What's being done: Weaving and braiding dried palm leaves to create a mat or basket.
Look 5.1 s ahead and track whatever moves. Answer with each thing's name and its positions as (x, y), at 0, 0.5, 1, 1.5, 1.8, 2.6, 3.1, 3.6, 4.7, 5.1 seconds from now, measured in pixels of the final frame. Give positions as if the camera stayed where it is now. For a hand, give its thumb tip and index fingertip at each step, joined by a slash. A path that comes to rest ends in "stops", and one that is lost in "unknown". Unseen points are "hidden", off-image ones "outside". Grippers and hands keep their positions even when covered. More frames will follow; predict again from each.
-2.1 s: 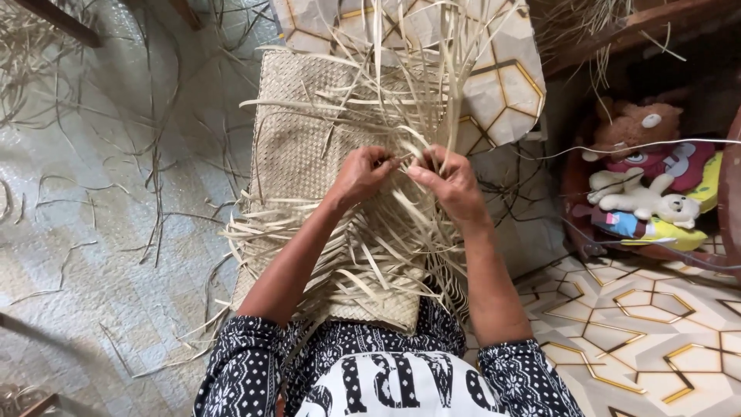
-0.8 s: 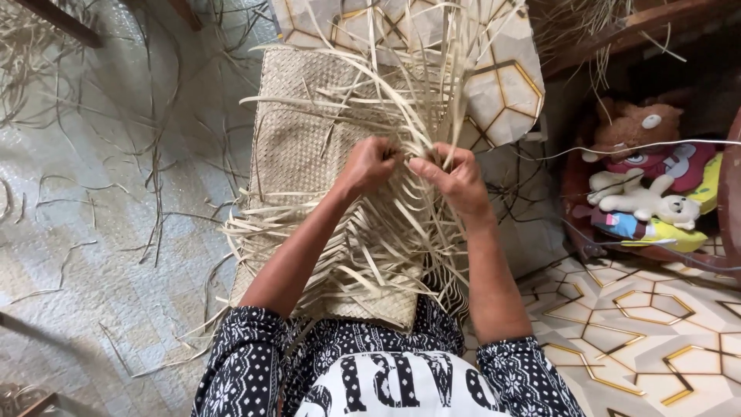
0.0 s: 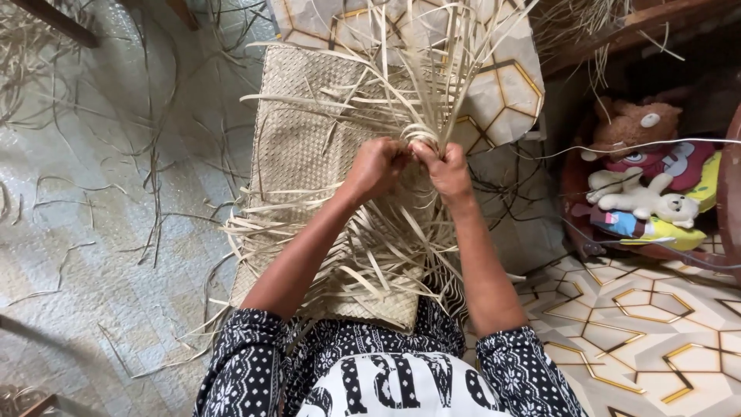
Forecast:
right hand: (410, 145)/(413, 157) (401, 154)/(412, 149) (419, 172)/(431, 176) (410, 146)/(416, 144) (422, 151)/(431, 146) (426, 168)/(431, 164) (418, 149)/(424, 149) (415, 153)/(425, 149) (429, 139)/(435, 132) (426, 141)/(430, 133)

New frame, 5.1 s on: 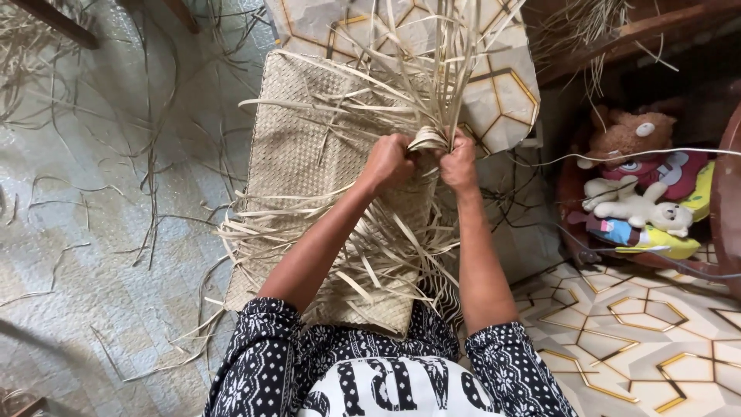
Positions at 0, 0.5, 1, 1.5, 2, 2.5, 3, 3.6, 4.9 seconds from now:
partly woven palm leaf mat: (342, 193) (339, 193) (341, 193) (344, 193) (345, 193) (343, 191) (340, 193) (338, 189) (326, 190)
left hand: (413, 163)/(414, 162) (418, 158)/(421, 160) (421, 153)/(419, 155) (388, 64)/(392, 73) (351, 134)/(336, 145) (429, 161)/(410, 171) (422, 163)/(414, 162) (426, 165)/(415, 159) (361, 172)/(365, 172)
right hand: (422, 147)/(427, 140) (435, 172)/(460, 147) (416, 199)/(426, 174) (436, 231)/(428, 210) (429, 214)/(431, 213) (445, 237)/(446, 221) (511, 268)/(516, 258) (424, 151)/(426, 145) (364, 164)/(358, 159)

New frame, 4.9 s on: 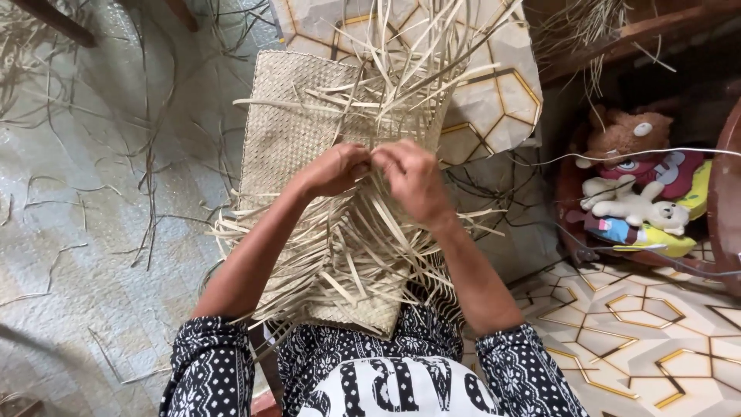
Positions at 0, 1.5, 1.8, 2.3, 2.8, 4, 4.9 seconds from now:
left hand: (366, 175)/(371, 175) (382, 178)/(386, 170) (382, 181)/(389, 177) (392, 175)/(391, 178) (394, 173)/(395, 172) (401, 174)/(395, 178) (400, 168)/(399, 173)
right hand: (371, 168)/(366, 163) (394, 152)/(398, 138) (388, 162)/(393, 156) (393, 180)/(396, 179) (394, 178)/(397, 176) (407, 178)/(411, 189) (402, 175)/(405, 174)

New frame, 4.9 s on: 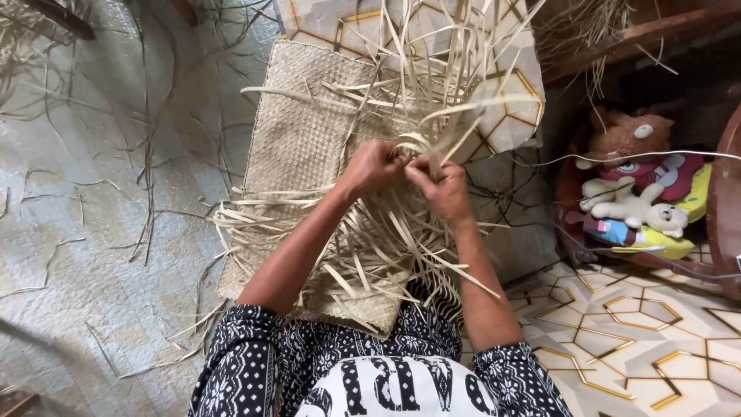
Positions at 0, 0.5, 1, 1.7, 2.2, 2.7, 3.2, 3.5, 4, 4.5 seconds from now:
left hand: (403, 167)/(402, 172) (408, 169)/(405, 170) (408, 167)/(405, 172) (408, 174)/(413, 173) (419, 166)/(412, 167) (419, 165)/(420, 168) (423, 169)/(419, 174) (419, 164)/(421, 169) (428, 165)/(429, 167) (424, 167)/(430, 169)
right hand: (405, 174)/(408, 173) (416, 157)/(418, 160) (415, 151)/(426, 145) (418, 163)/(422, 162) (424, 153)/(431, 145) (432, 165)/(445, 178) (434, 143)/(440, 136) (424, 162)/(440, 162) (444, 175)/(446, 188) (436, 177)/(443, 178)

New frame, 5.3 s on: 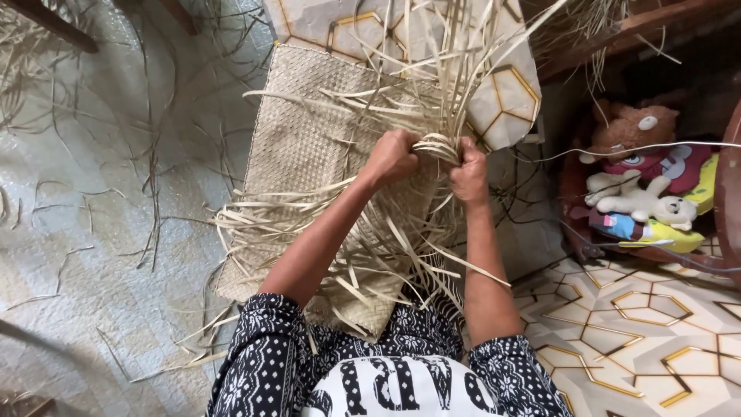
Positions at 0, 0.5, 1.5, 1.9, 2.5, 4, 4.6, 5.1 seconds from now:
left hand: (420, 164)/(425, 166) (417, 151)/(427, 159) outside (358, 152)/(350, 144) (201, 44)/(228, 29) (422, 159)/(400, 163) (375, 166)/(367, 166) (367, 168)/(373, 169)
right hand: (434, 162)/(440, 152) (460, 192)/(492, 155) (429, 218)/(431, 201) (425, 221)/(434, 200) (426, 219)/(431, 196) (429, 149)/(432, 147) (331, 222)/(323, 217) (376, 147)/(379, 149)

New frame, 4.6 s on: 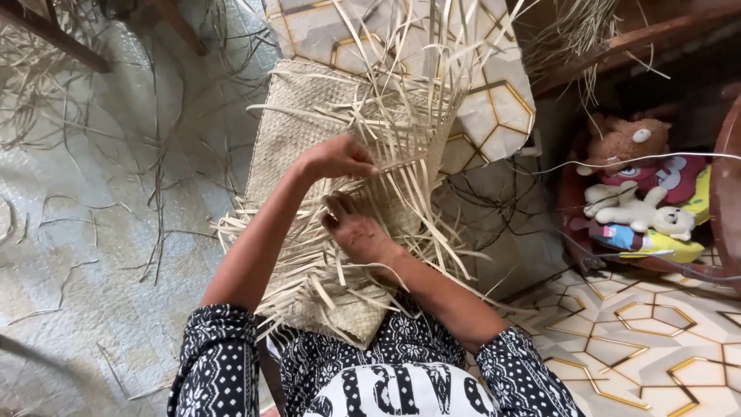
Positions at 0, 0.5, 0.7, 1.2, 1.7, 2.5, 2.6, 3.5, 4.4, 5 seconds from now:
left hand: (374, 175)/(367, 176) (367, 177)/(373, 178) (364, 177)/(373, 178) (377, 180)/(377, 179) (384, 182)/(385, 179) (387, 177)/(382, 179) (388, 178)/(380, 181) (386, 183)/(381, 187) (395, 181)/(388, 182) (393, 176)/(389, 185)
right hand: (332, 229)/(325, 223) (375, 156)/(378, 158) (369, 161)/(374, 159) (405, 186)/(405, 190) (393, 158)/(390, 159) (397, 178)/(405, 180) (394, 186)/(399, 182) (390, 171)/(400, 167) (408, 158)/(411, 155) (397, 180)/(409, 169)

